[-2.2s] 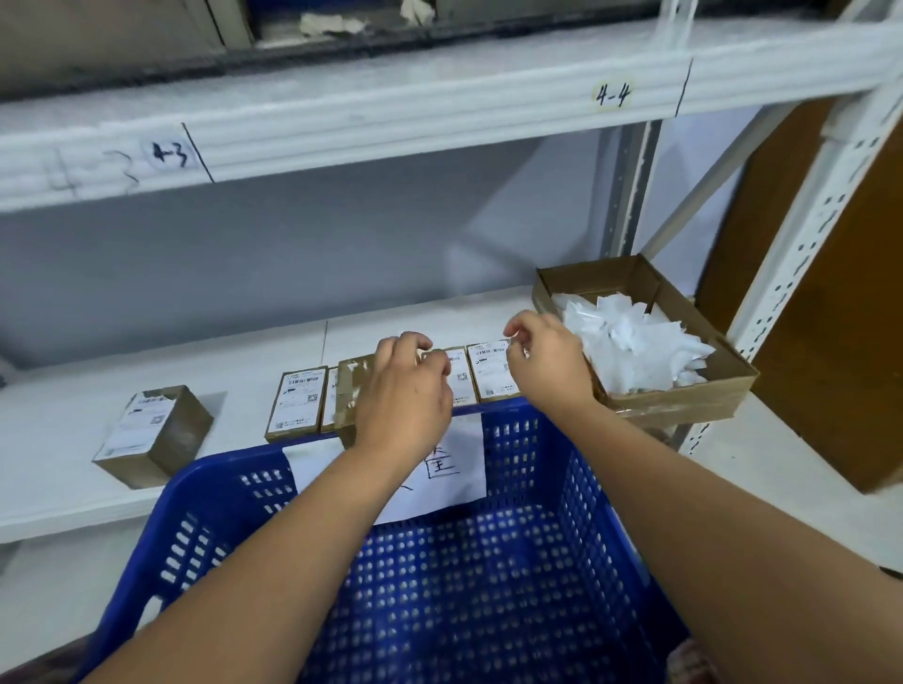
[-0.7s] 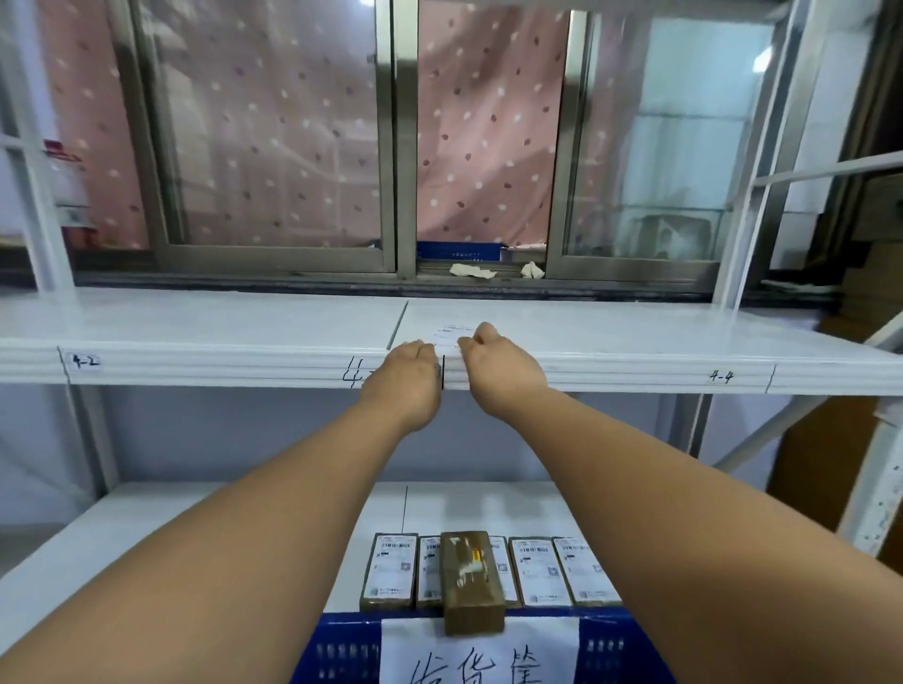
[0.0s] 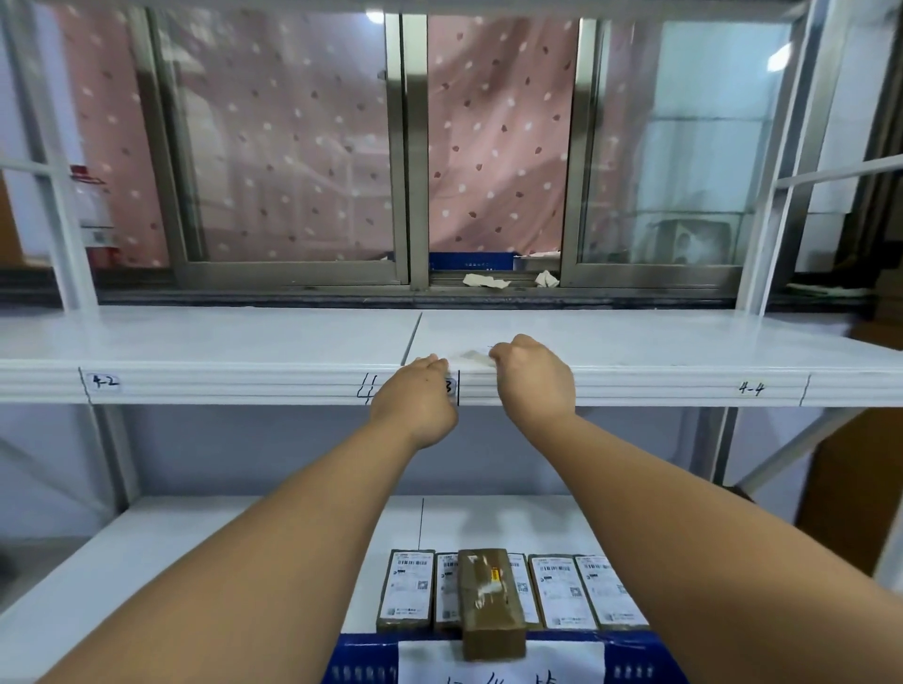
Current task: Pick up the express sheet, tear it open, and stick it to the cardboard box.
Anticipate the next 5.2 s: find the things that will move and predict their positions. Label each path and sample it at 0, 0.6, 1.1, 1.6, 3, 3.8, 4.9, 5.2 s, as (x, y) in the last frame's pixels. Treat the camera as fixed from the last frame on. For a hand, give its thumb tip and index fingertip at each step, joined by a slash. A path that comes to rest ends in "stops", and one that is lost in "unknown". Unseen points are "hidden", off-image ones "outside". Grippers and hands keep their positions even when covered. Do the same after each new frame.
white shipping label: (471, 360) (486, 439) (535, 637) outside outside outside outside outside
left hand: (443, 392)/(442, 349) (469, 477)/(482, 456) (519, 681)/(521, 657) outside outside outside outside outside
right hand: (521, 368)/(500, 358) (513, 494)/(504, 483) (550, 647)/(540, 628) outside/(551, 644) outside outside outside outside

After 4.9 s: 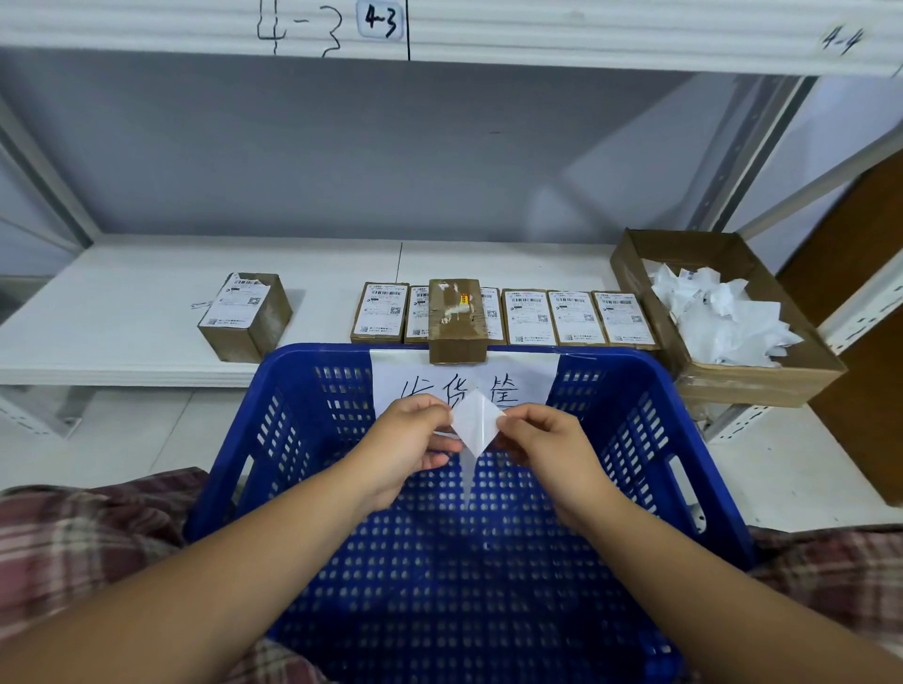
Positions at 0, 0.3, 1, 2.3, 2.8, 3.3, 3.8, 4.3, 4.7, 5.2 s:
white shipping label: (483, 430) (493, 401) (507, 399) (483, 408) (482, 368) (466, 298) (457, 299) (457, 305) stops
white label backing paper: (464, 423) (437, 395) (384, 420) (424, 475) (415, 439) (421, 382) (419, 379) hidden hidden hidden
left hand: (449, 413)/(459, 416) (406, 385)/(431, 379) (371, 331)/(366, 348) (447, 394)/(453, 394) (439, 357)/(439, 356) (439, 311)/(440, 314) (425, 320)/(427, 300) (423, 333)/(433, 306) (426, 343)/(438, 313) (422, 341)/(438, 316)
right hand: (500, 420)/(488, 432) (525, 414)/(515, 418) (565, 399)/(551, 397) (497, 420)/(492, 417) (511, 390)/(497, 389) (490, 310)/(492, 301) (481, 305)/(479, 302) (479, 310)/(475, 308) (478, 307)/(478, 308) (471, 316)/(478, 291)

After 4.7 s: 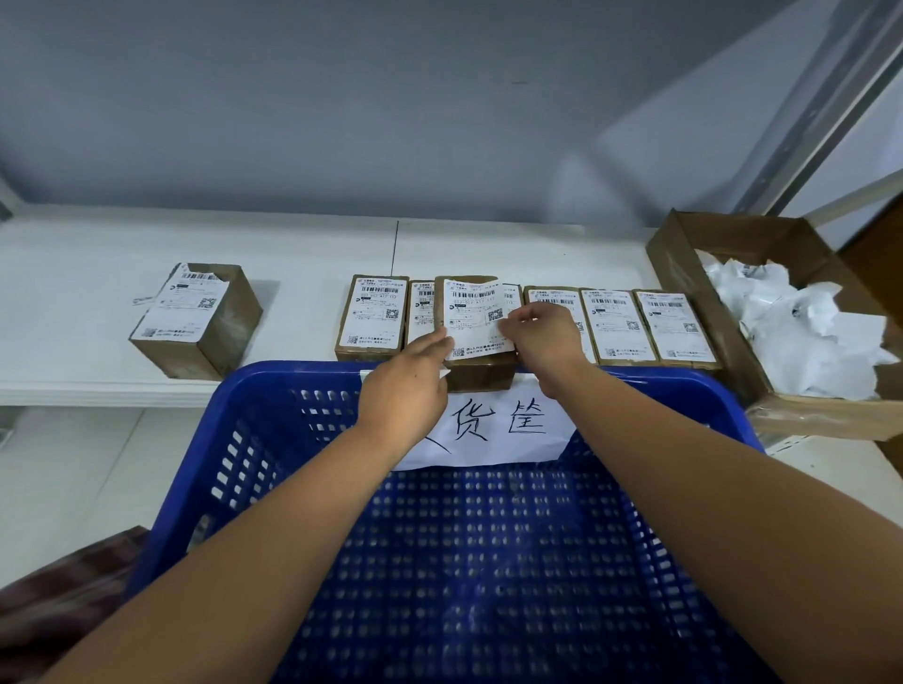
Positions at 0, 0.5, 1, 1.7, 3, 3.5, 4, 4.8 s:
white shipping label: (477, 319) (473, 318) (474, 319) (476, 319) (464, 324) (511, 317) (398, 292) (299, 281)
taped brown cardboard box: (474, 333) (474, 333) (474, 333) (472, 334) (464, 335) (515, 331) (393, 308) (298, 287)
white label backing paper: hidden hidden hidden hidden (416, 401) (441, 439) (345, 430) (279, 371)
left hand: (435, 368)/(450, 326) (429, 365)/(450, 330) (428, 366)/(448, 330) (423, 361)/(446, 328) (440, 306)/(435, 331) (474, 315)/(459, 337) (363, 313)/(366, 324) (260, 297)/(264, 299)
right hand: (503, 317)/(504, 320) (493, 330)/(501, 295) (488, 338)/(488, 329) (503, 317)/(488, 292) (478, 313)/(485, 300) (531, 339)/(545, 301) (386, 344)/(415, 293) (315, 346)/(309, 292)

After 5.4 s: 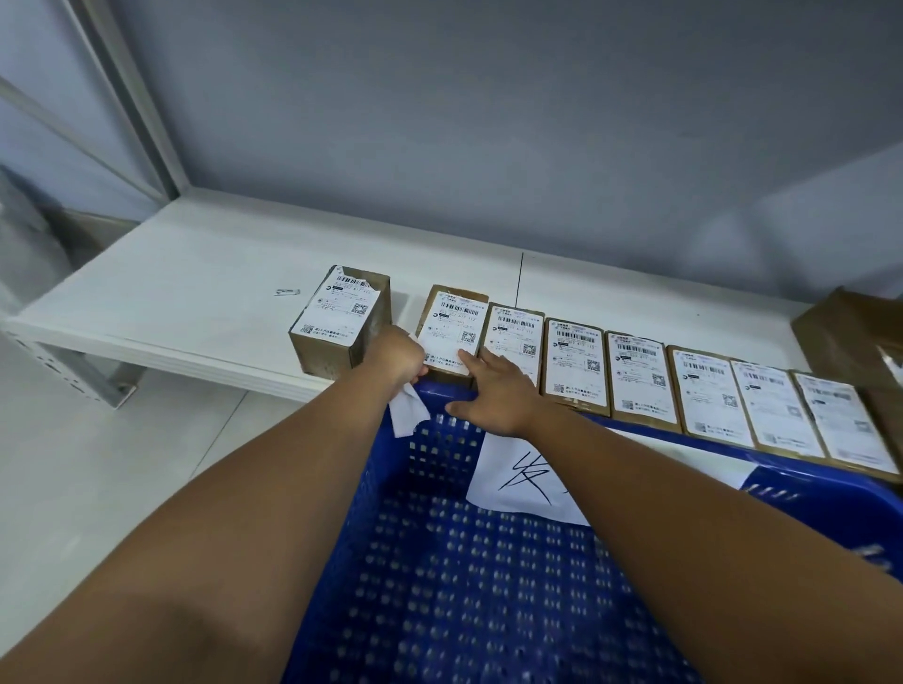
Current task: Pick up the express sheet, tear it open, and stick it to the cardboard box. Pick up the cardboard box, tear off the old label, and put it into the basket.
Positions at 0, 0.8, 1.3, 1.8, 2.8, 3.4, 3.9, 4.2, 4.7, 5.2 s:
white label backing paper: (408, 409) (476, 412) (642, 335) (853, 393) outside hidden hidden hidden hidden hidden
left hand: (415, 351)/(415, 351) (491, 303)/(491, 307) (643, 295)/(637, 266) (857, 344)/(810, 330) outside (859, 505)/(873, 518) (797, 495)/(816, 511) (744, 470)/(761, 480) (516, 383)/(517, 365) (375, 323)/(306, 297)
right hand: (443, 404)/(461, 344) (458, 391)/(461, 354) (655, 302)/(644, 297) (845, 355)/(850, 369) outside outside outside (876, 474)/(852, 443) (617, 388)/(589, 372) (481, 369)/(466, 360)

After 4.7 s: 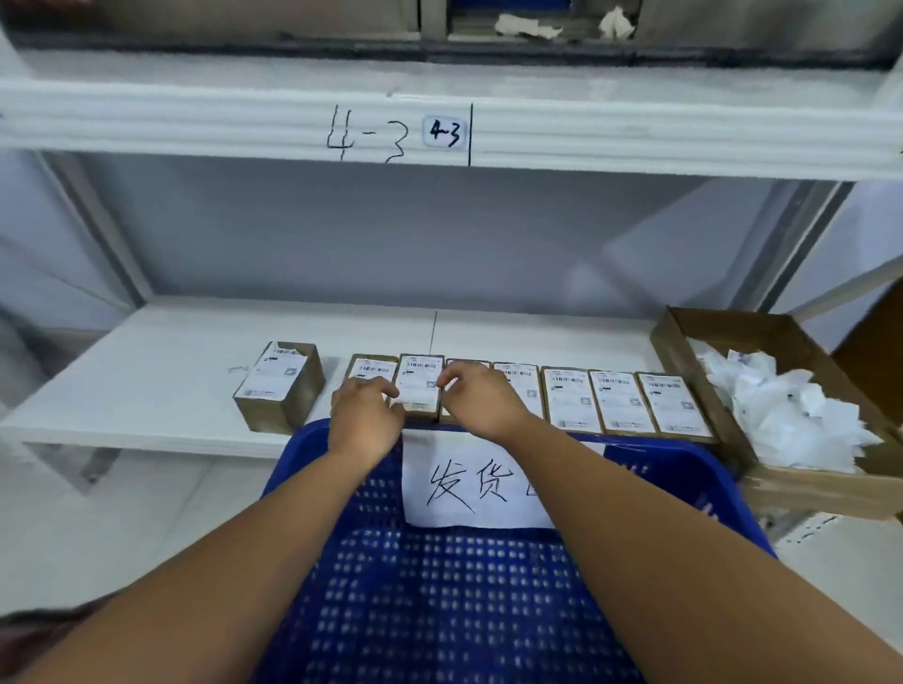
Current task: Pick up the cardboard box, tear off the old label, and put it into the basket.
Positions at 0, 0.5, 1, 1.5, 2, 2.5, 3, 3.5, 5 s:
cardboard box with torn label: (279, 386) (285, 377) (279, 358) (458, 375) (513, 495) (501, 534) (496, 555) (510, 540) (516, 536)
left hand: (392, 404)/(396, 392) (297, 380)/(242, 368) (294, 384)/(227, 369) (442, 429)/(375, 361) (482, 490)/(471, 429) (474, 472)/(482, 437) (466, 472)/(475, 472) (493, 494)/(482, 489) (497, 522)/(509, 506)
right hand: (450, 394)/(435, 387) (372, 400)/(364, 396) (373, 407)/(365, 405) (440, 367)/(515, 342) (522, 509)/(543, 439) (517, 536)/(533, 468) (511, 556)/(533, 480) (514, 532)/(544, 480) (539, 491)/(536, 501)

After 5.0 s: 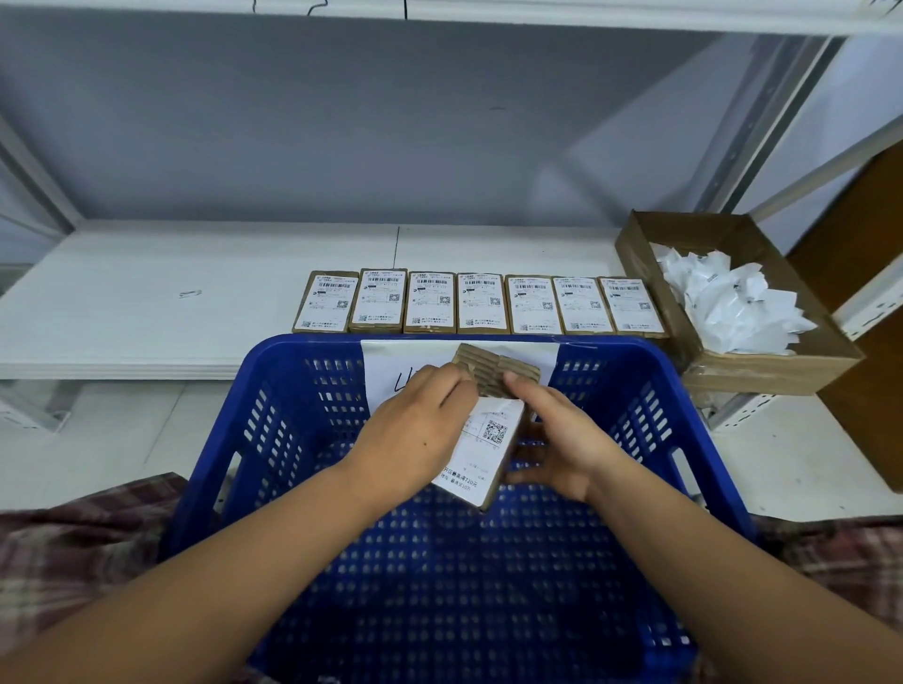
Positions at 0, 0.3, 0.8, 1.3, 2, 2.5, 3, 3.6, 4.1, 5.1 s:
cardboard box with torn label: (480, 426) (477, 429) (481, 429) (468, 457) (454, 466) (469, 438) (474, 446) (474, 448) stops
left hand: (457, 408)/(467, 392) (458, 408)/(468, 394) (470, 407)/(477, 376) (480, 418)/(491, 413) (456, 427)/(464, 429) (464, 436)/(478, 423) (491, 422)/(491, 392) (498, 422)/(484, 393) (458, 408)/(465, 402) (457, 424)/(477, 408)
right hand: (497, 379)/(497, 393) (496, 383)/(500, 394) (501, 382)/(490, 403) (476, 431)/(482, 406) (462, 440)/(473, 420) (475, 415)/(489, 390) (483, 404)/(493, 343) (479, 409)/(484, 395) (477, 409)/(490, 397) (468, 404)/(483, 409)

